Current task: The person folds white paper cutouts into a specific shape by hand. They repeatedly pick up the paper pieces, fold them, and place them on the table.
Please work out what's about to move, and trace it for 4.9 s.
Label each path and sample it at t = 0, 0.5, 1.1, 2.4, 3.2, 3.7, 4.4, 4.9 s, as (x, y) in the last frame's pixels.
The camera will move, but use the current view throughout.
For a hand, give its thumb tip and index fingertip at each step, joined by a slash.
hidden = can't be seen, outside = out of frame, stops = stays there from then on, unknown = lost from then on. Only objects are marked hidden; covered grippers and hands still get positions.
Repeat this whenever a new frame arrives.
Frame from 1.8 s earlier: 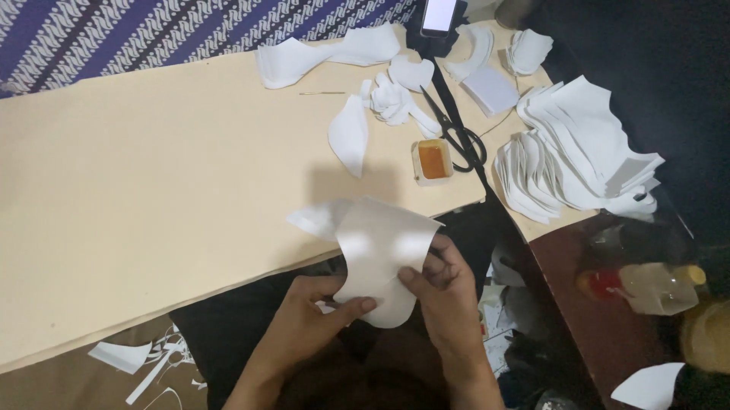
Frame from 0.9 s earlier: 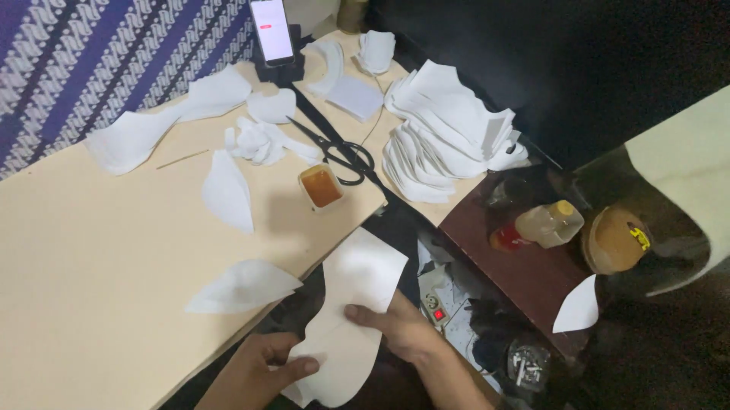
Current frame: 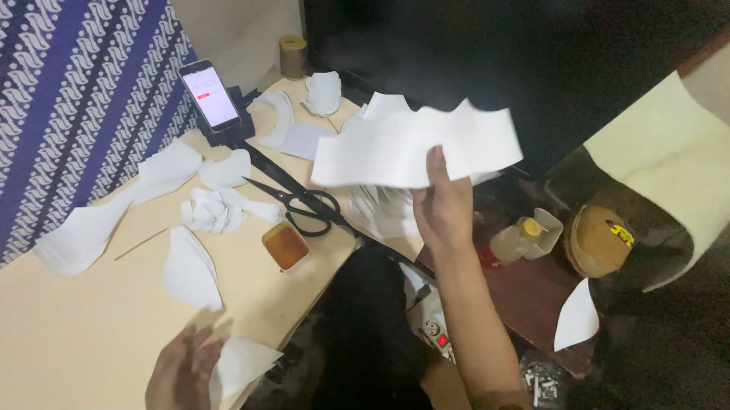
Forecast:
leaf-shaped white cutout stack: (242, 364) (242, 364) (228, 363) (213, 376) (205, 383) (186, 396) (198, 353) (220, 340)
right hand: (433, 148)/(435, 129) (421, 176)/(437, 180) (296, 345)/(299, 339) (319, 334)/(324, 309) (213, 404)/(213, 343) outside/(207, 358) (207, 354)/(212, 316) (246, 343)/(238, 310)

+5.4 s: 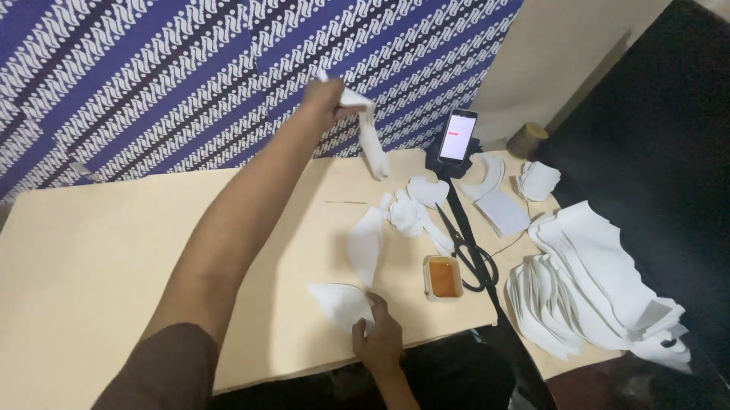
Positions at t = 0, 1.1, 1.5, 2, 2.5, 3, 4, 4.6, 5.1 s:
leaf-shaped white cutout stack: (342, 304) (415, 320) (385, 317) (377, 314) stops
stack of bow-shaped white cutouts: (363, 114) (240, 320) (249, 318) (261, 308) (263, 316) (224, 337) stops
bow-shaped white cutout: hidden hidden hidden hidden hidden (260, 282) (308, 368) (315, 401) outside
left hand: (343, 89)/(339, 88) (271, 325)/(250, 314) (267, 341)/(240, 338) (271, 287)/(251, 277) (267, 283)/(252, 287) (249, 276)/(252, 271) (318, 391)/(325, 354) (323, 407)/(334, 401) outside/(335, 392)
right hand: (363, 319)/(369, 293) (424, 334)/(455, 308) (387, 327)/(418, 303) (416, 307)/(436, 294) (423, 290)/(438, 282) (444, 299)/(454, 301) outside/(388, 389) outside/(370, 398) outside/(362, 397)

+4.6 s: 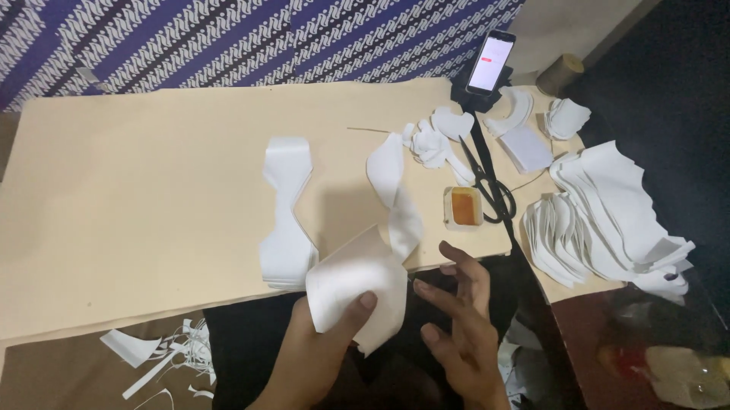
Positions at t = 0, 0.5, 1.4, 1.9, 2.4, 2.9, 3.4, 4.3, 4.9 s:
bow-shaped white cutout: (359, 290) (363, 303) (361, 293) (356, 273) (365, 270) (366, 274) (377, 295) (377, 299) (359, 294)
left hand: (368, 294)/(375, 293) (368, 297)/(376, 285) (368, 293)/(375, 277) (356, 274)/(361, 249) (381, 295)/(379, 303) (374, 286)/(382, 287) (378, 297)/(379, 299) (374, 308)/(374, 300) (355, 276)/(357, 255)
right hand: (426, 323)/(416, 285) (420, 315)/(407, 285) (428, 308)/(405, 279) (401, 335)/(415, 285) (400, 320)/(402, 274) (393, 325)/(388, 293) (391, 321)/(389, 281) (400, 314)/(385, 293) (403, 332)/(386, 325)

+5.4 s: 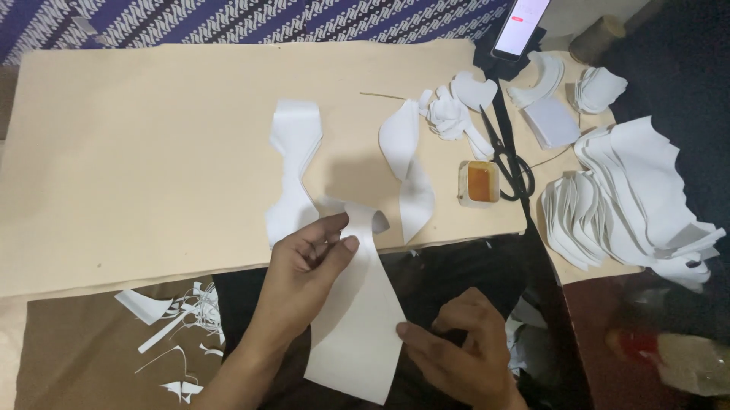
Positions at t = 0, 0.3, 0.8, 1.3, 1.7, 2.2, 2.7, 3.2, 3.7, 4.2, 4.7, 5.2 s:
bow-shaped white cutout: (360, 256) (312, 218) (211, 108) (216, 65) stops
bow-shaped white cutout: hidden hidden hidden hidden (293, 181) (265, 168) (282, 201) (365, 258) (366, 271) (365, 264) (355, 248) (374, 267)
left hand: (353, 240)/(352, 217) (300, 205)/(293, 183) (201, 102)/(185, 94) (251, 95)/(243, 97) (300, 165)/(275, 160) (263, 147)/(258, 149) (301, 211)/(288, 179) (378, 275)/(375, 235) (377, 286)/(383, 250) (378, 278)/(378, 244) (362, 256)/(363, 231) (377, 274)/(369, 285)
right hand: (402, 324)/(407, 324) (433, 288)/(477, 266) (439, 292)/(482, 253) (450, 292)/(485, 257) (467, 223)/(489, 207) (469, 186)/(476, 190) (483, 208)/(489, 200) (446, 309)/(444, 278) (444, 285)/(420, 262) (433, 285)/(413, 257) (423, 326)/(395, 302) (396, 296)/(401, 252)

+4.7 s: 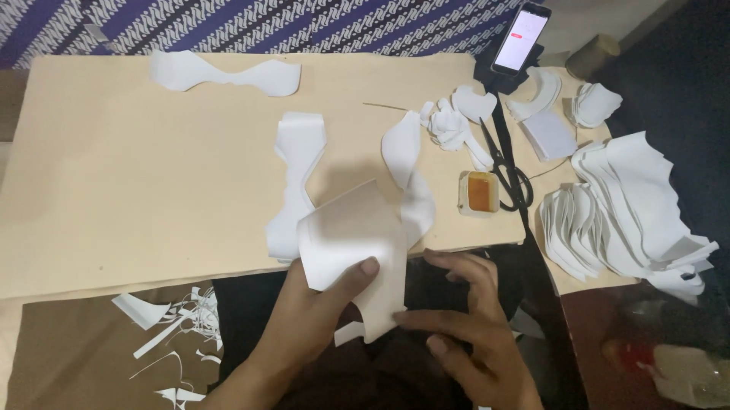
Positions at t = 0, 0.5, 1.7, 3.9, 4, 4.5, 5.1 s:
stack of bow-shaped white cutouts: (293, 186) (293, 186) (293, 186) (287, 181) (298, 189) (337, 207) (331, 165)
bow-shaped white cutout: (363, 253) (381, 272) (377, 275) (214, 108) stops
bow-shaped white cutout: hidden hidden hidden hidden hidden (329, 201) (304, 203)
left hand: (370, 261)/(370, 237) (383, 280)/(375, 290) (375, 265)/(368, 277) (291, 154)/(257, 145) (303, 173)/(272, 154) (339, 201)/(317, 193) (289, 195)/(286, 189)
right hand: (429, 331)/(401, 307) (402, 301)/(407, 258) (401, 301)/(386, 292) (454, 301)/(473, 273) (452, 291)/(471, 263) (457, 202)/(474, 199) (479, 217)/(483, 217)

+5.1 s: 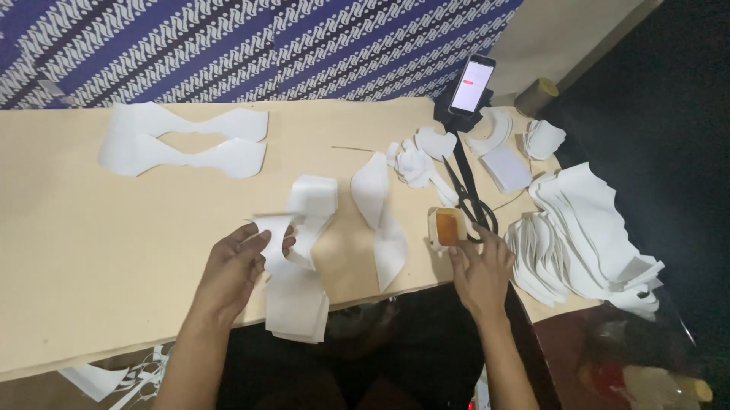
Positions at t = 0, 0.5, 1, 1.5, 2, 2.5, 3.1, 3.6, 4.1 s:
bow-shaped white cutout: (279, 245) (295, 276) (342, 295) (340, 303) (342, 295) (338, 278) (350, 290) (352, 298) (356, 311)
left hand: (264, 238)/(261, 231) (298, 270)/(297, 299) (354, 318)/(353, 304) (354, 326)/(344, 289) (357, 317)/(356, 307) (348, 298)/(358, 284) (361, 312)/(366, 305) (350, 300)/(352, 312) (352, 306)/(368, 304)
right hand: (451, 247)/(455, 246) (456, 256)/(461, 246) (409, 331)/(400, 297) (406, 323)/(388, 298) (407, 332)/(380, 304) (378, 346)/(386, 320) (382, 330)/(374, 286) (373, 341)/(366, 317) (372, 337)/(366, 310)

